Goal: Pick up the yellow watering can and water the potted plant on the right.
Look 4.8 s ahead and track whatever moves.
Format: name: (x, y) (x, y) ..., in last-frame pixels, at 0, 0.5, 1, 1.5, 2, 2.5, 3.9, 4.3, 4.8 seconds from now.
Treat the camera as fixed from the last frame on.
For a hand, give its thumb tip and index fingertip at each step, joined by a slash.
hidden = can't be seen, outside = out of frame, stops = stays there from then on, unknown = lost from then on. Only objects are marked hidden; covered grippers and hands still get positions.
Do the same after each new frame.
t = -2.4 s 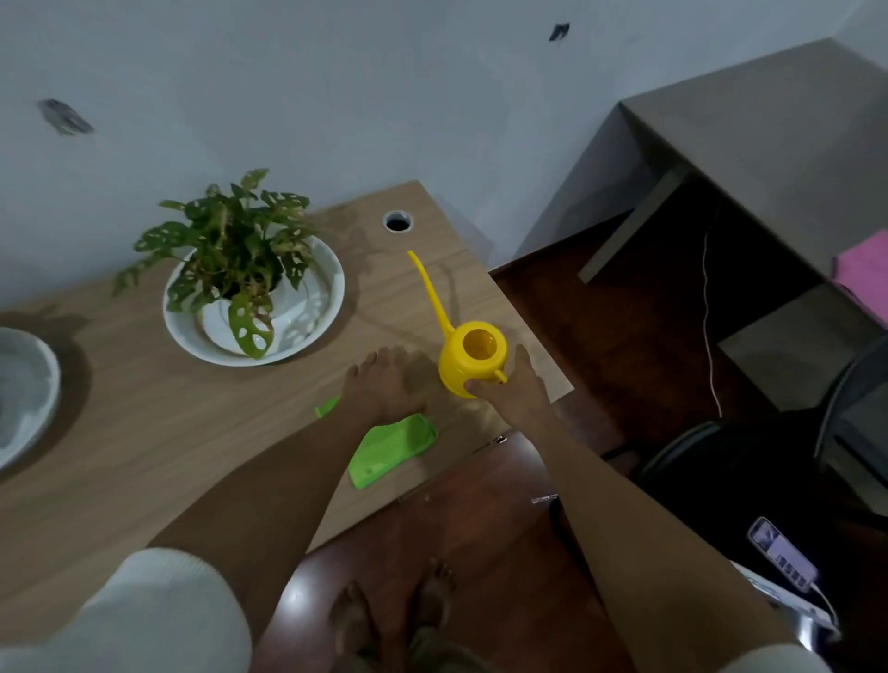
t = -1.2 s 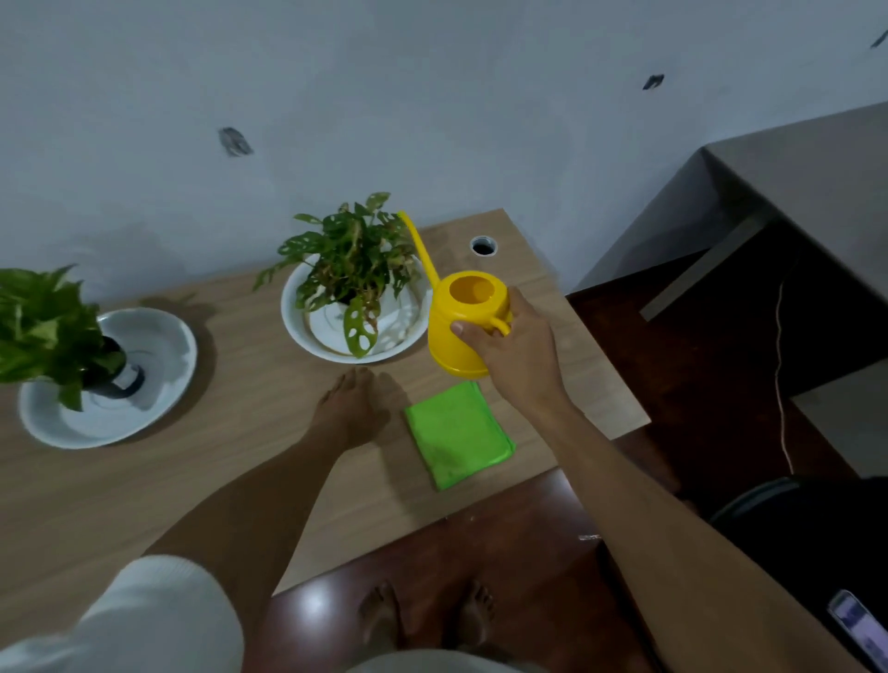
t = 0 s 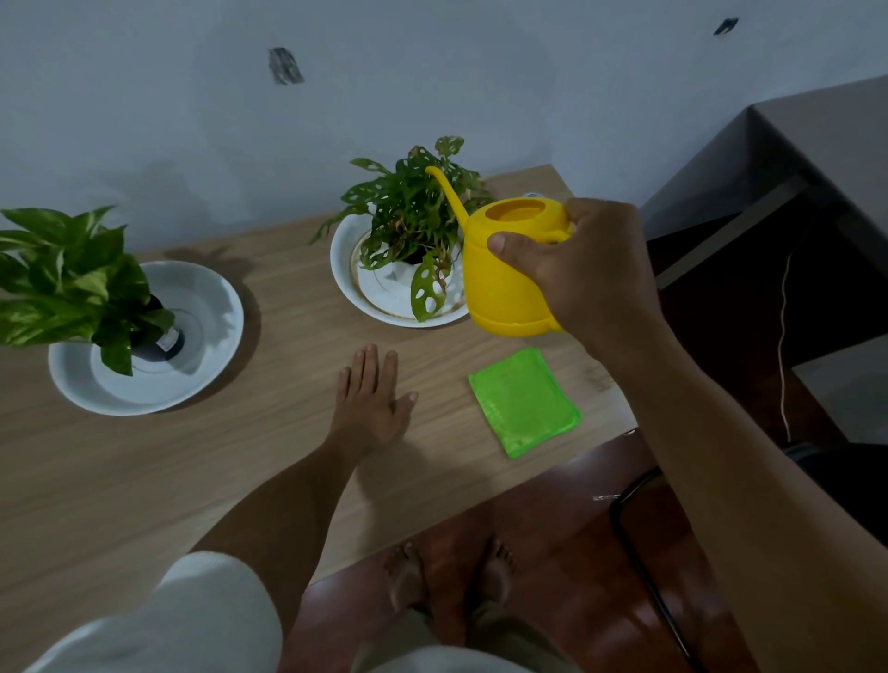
yellow watering can: (516, 266) (530, 271) (553, 276) (540, 278) (547, 253) (529, 263) (546, 273) (565, 246) (532, 253)
right hand: (493, 226)/(545, 228) (506, 230)/(562, 252) (529, 232)/(587, 221) (509, 234)/(582, 188) (517, 206)/(593, 170) (498, 218)/(569, 180) (514, 233)/(582, 197) (538, 200)/(604, 183) (499, 212)/(575, 184)

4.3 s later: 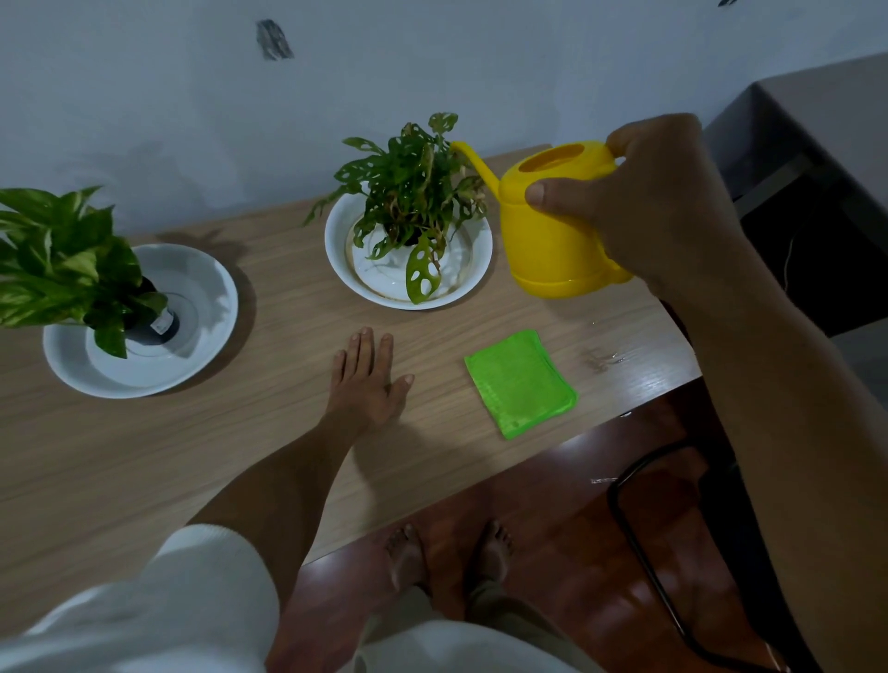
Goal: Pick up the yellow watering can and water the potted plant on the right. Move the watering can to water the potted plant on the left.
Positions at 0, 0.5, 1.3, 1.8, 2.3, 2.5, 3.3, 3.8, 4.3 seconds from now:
yellow watering can: (558, 219) (523, 227) (531, 204) (516, 229) (547, 240) (523, 247) (54, 344) (55, 351) (62, 312)
left hand: (407, 372)/(384, 334) (406, 371)/(385, 333) (406, 372)/(385, 334) (406, 372)/(385, 333) (401, 380)/(382, 337) (376, 392)/(349, 352) (187, 459)/(145, 425) stops
right hand: (529, 171)/(598, 154) (489, 183)/(568, 155) (499, 162)/(568, 146) (481, 189)/(560, 158) (519, 207)/(577, 189) (500, 216)/(542, 205) outside/(77, 289) outside/(87, 296) outside/(79, 221)

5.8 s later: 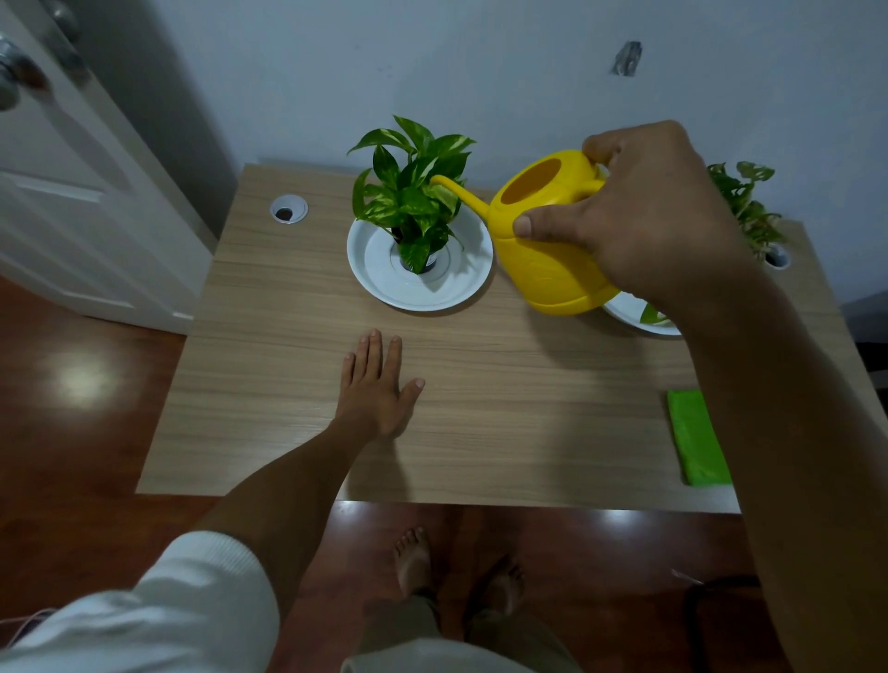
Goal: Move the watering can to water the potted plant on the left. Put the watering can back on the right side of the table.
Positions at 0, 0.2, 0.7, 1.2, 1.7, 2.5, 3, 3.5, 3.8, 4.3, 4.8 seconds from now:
yellow watering can: (549, 233) (559, 226) (536, 224) (555, 233) (538, 225) (555, 233) (567, 261) (629, 334) (770, 365) (881, 413) (840, 425)
left hand: (418, 375)/(391, 336) (418, 375)/(391, 336) (418, 375)/(391, 336) (417, 375)/(391, 336) (417, 374)/(392, 336) (418, 375)/(391, 336) (418, 375)/(391, 335) (508, 390)/(476, 346) (623, 409)/(595, 361) (756, 433)/(731, 379) (752, 440)/(730, 391)
right hand: (509, 209)/(586, 167) (518, 201)/(600, 160) (496, 203)/(571, 163) (511, 215)/(585, 163) (489, 207)/(562, 128) (513, 222)/(585, 168) (551, 254)/(593, 241) (697, 362)/(726, 300) outside outside outside

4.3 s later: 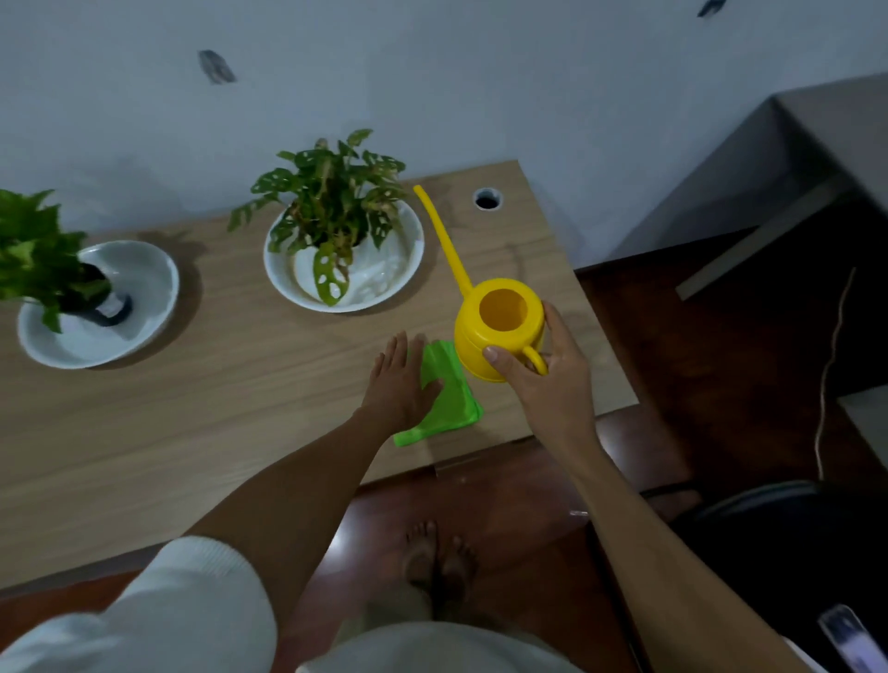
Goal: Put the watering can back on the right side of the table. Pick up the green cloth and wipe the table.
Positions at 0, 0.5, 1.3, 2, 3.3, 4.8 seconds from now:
yellow watering can: (497, 327) (532, 342) (529, 341) (541, 350) stops
green cloth: (440, 393) (440, 393) (430, 392) (426, 393) (249, 372) (252, 303)
left hand: (440, 378)/(415, 333) (462, 381)/(441, 341) (418, 372)/(412, 343) (386, 371)/(385, 371) (191, 344)/(182, 354) (193, 390)/(157, 365)
right hand: (491, 349)/(520, 307) (530, 352)/(565, 324) (518, 353)/(544, 325) (437, 358)/(438, 356) (271, 350)/(273, 326) (216, 311)/(229, 283)

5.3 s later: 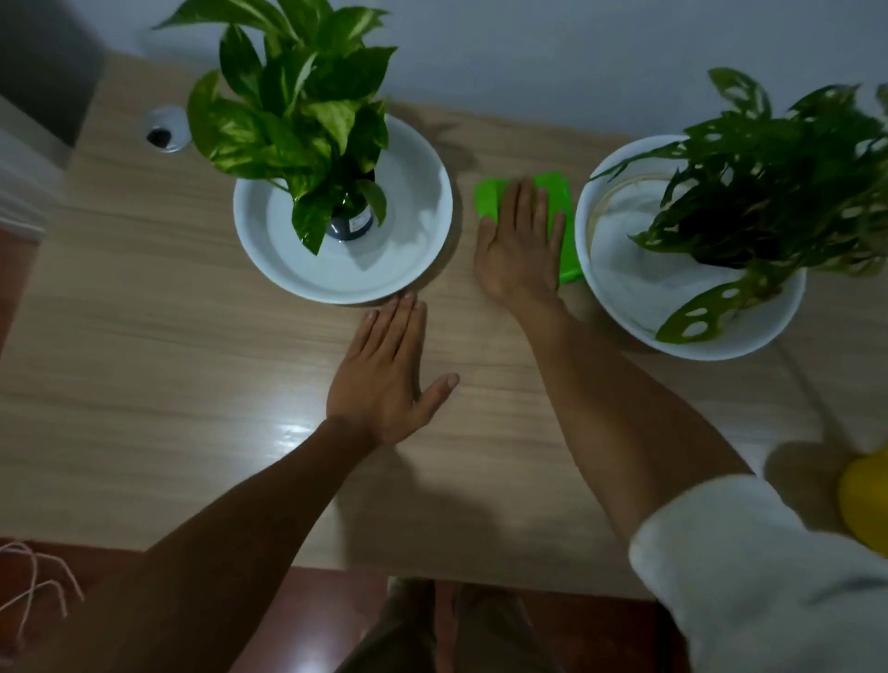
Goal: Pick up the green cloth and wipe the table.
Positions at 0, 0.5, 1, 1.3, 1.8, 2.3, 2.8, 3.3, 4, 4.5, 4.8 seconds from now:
green cloth: (529, 230) (504, 190) (531, 191) (495, 143) (494, 282) (487, 323) (560, 322) (720, 417) (742, 420) (787, 407) (639, 413)
left hand: (449, 369)/(412, 302) (450, 368)/(411, 300) (449, 369)/(413, 301) (449, 369)/(411, 300) (422, 382)/(386, 318) (361, 411)/(314, 352) (429, 434)/(390, 364) (601, 463)/(562, 387) (638, 457)/(596, 387) (600, 460)/(555, 386) (465, 449)/(417, 380)
right hand: (491, 219)/(518, 188) (463, 198)/(457, 162) (499, 174)/(525, 148) (455, 153)/(455, 120) (443, 290)/(452, 254) (440, 337)/(445, 293) (517, 320)/(531, 280) (678, 412)/(691, 370) (698, 405)/(724, 369) (742, 390)/(764, 354) (588, 404)/(609, 362)

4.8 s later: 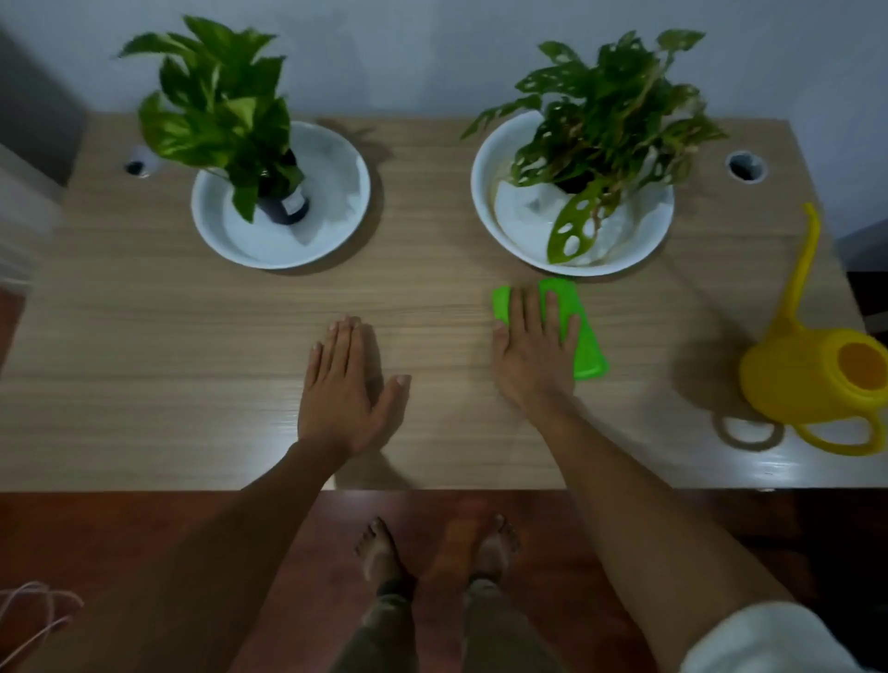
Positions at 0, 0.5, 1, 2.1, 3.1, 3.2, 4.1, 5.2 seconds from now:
green cloth: (549, 330) (490, 323) (401, 327) (296, 335) (165, 218) (145, 225) (391, 346) (683, 330)
left hand: (398, 372)/(353, 322) (305, 378)/(265, 330) (251, 391)/(223, 348) (124, 393)/(108, 353) (93, 358)/(67, 324) (90, 360)/(68, 326) (186, 366)/(178, 329) (553, 374)/(535, 330)
right hand: (504, 327)/(520, 293) (448, 334)/(455, 298) (365, 348)/(364, 312) (255, 360)/(255, 320) (119, 223)/(142, 191) (98, 245)/(108, 212) (354, 370)/(357, 330) (643, 322)/(662, 290)

